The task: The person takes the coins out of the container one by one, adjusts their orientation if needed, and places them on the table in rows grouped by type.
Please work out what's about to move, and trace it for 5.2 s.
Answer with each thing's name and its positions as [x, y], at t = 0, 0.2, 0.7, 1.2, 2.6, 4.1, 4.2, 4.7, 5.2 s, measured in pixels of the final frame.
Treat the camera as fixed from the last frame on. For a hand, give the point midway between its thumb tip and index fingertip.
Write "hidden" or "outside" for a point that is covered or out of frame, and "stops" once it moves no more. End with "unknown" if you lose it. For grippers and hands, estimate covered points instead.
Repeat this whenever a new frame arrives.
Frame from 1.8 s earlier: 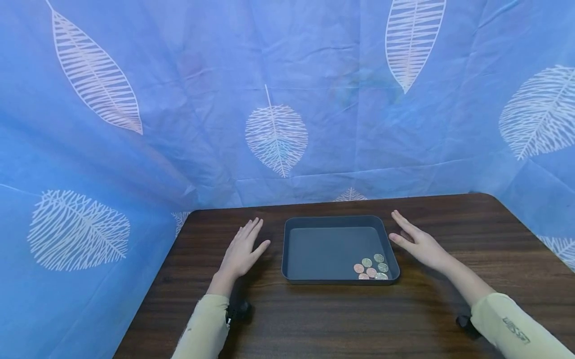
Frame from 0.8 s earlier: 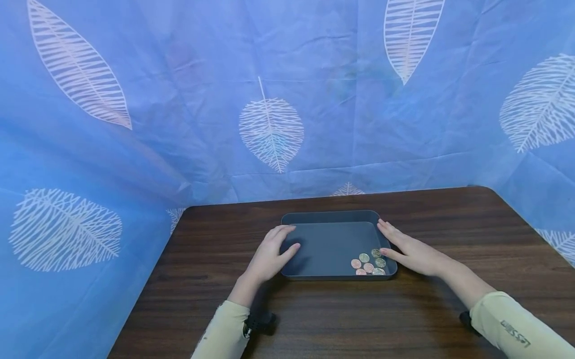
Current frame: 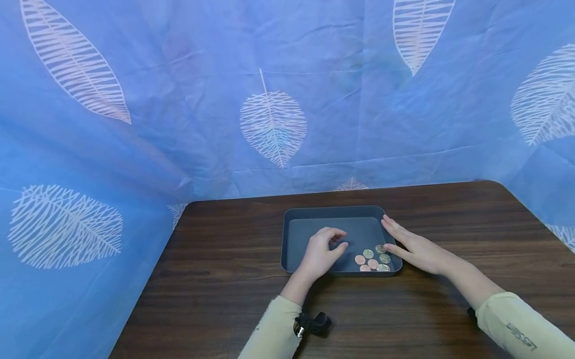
small copper coin: [360, 259] [360, 259] [360, 259] [360, 259] [358, 264] [348, 247] [345, 245] [328, 239] [307, 232]
left hand: [353, 239] [364, 243] [371, 250] [370, 256] [370, 262] [357, 244] [354, 242] [338, 235] [316, 228]

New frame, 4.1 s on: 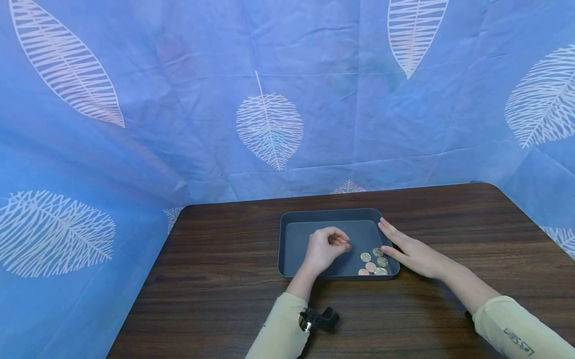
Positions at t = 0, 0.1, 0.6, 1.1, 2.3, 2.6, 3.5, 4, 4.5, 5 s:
small copper coin: [348, 246] [345, 244] [327, 239] [306, 232] [264, 233] [261, 238] [267, 243] stops
left hand: [356, 243] [353, 241] [337, 235] [315, 229] [271, 229] [268, 234] [274, 241] stops

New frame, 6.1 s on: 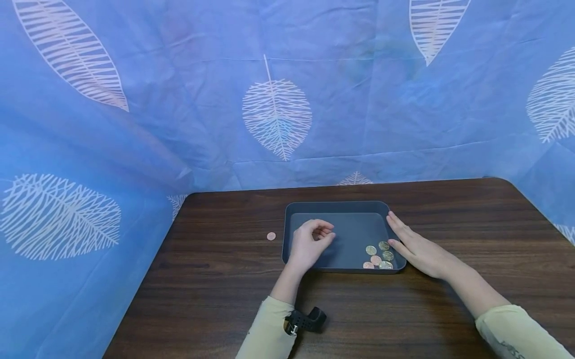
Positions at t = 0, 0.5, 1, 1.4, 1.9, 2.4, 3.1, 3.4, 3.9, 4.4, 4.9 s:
small copper coin: [368, 265] [368, 265] [368, 265] [368, 265] [368, 265] [369, 266] [369, 264] [369, 263] [369, 259] [366, 249] [352, 243]
left hand: [341, 232] [368, 242] [374, 250] [377, 260] [376, 263] [377, 264] [373, 262] [374, 262] [375, 258] [372, 249] [359, 242]

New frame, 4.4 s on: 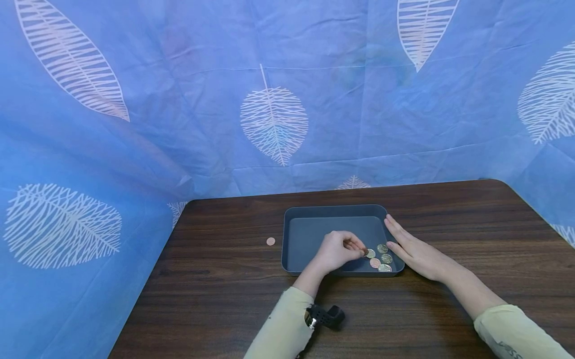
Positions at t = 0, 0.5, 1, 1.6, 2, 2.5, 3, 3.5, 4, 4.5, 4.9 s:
small copper coin: [365, 252] [350, 246] [337, 241] [311, 234] [297, 231] [275, 232] [262, 237] stops
left hand: [371, 252] [357, 245] [345, 239] [319, 232] [305, 229] [283, 230] [270, 235] [267, 241] stops

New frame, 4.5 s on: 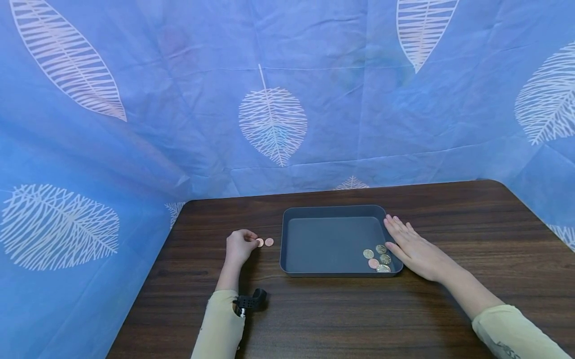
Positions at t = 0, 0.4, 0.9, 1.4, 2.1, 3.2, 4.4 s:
left hand: [265, 240] [265, 240] [278, 226] [314, 222] [363, 236] [377, 250] [376, 252]

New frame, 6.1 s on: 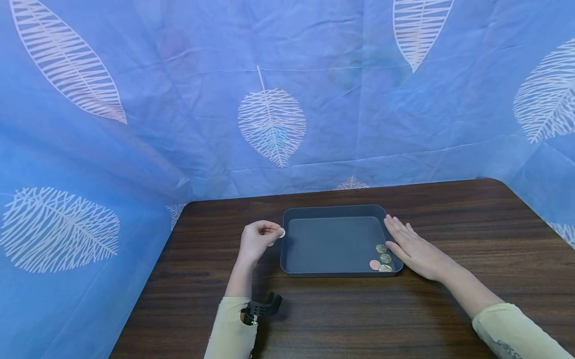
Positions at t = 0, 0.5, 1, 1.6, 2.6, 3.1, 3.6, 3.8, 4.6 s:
gold coin: [281, 233] [270, 244] [267, 251] stops
left hand: [289, 230] [275, 242] [274, 248] [274, 252] [268, 240] [265, 238] [264, 238] [265, 235] [348, 228]

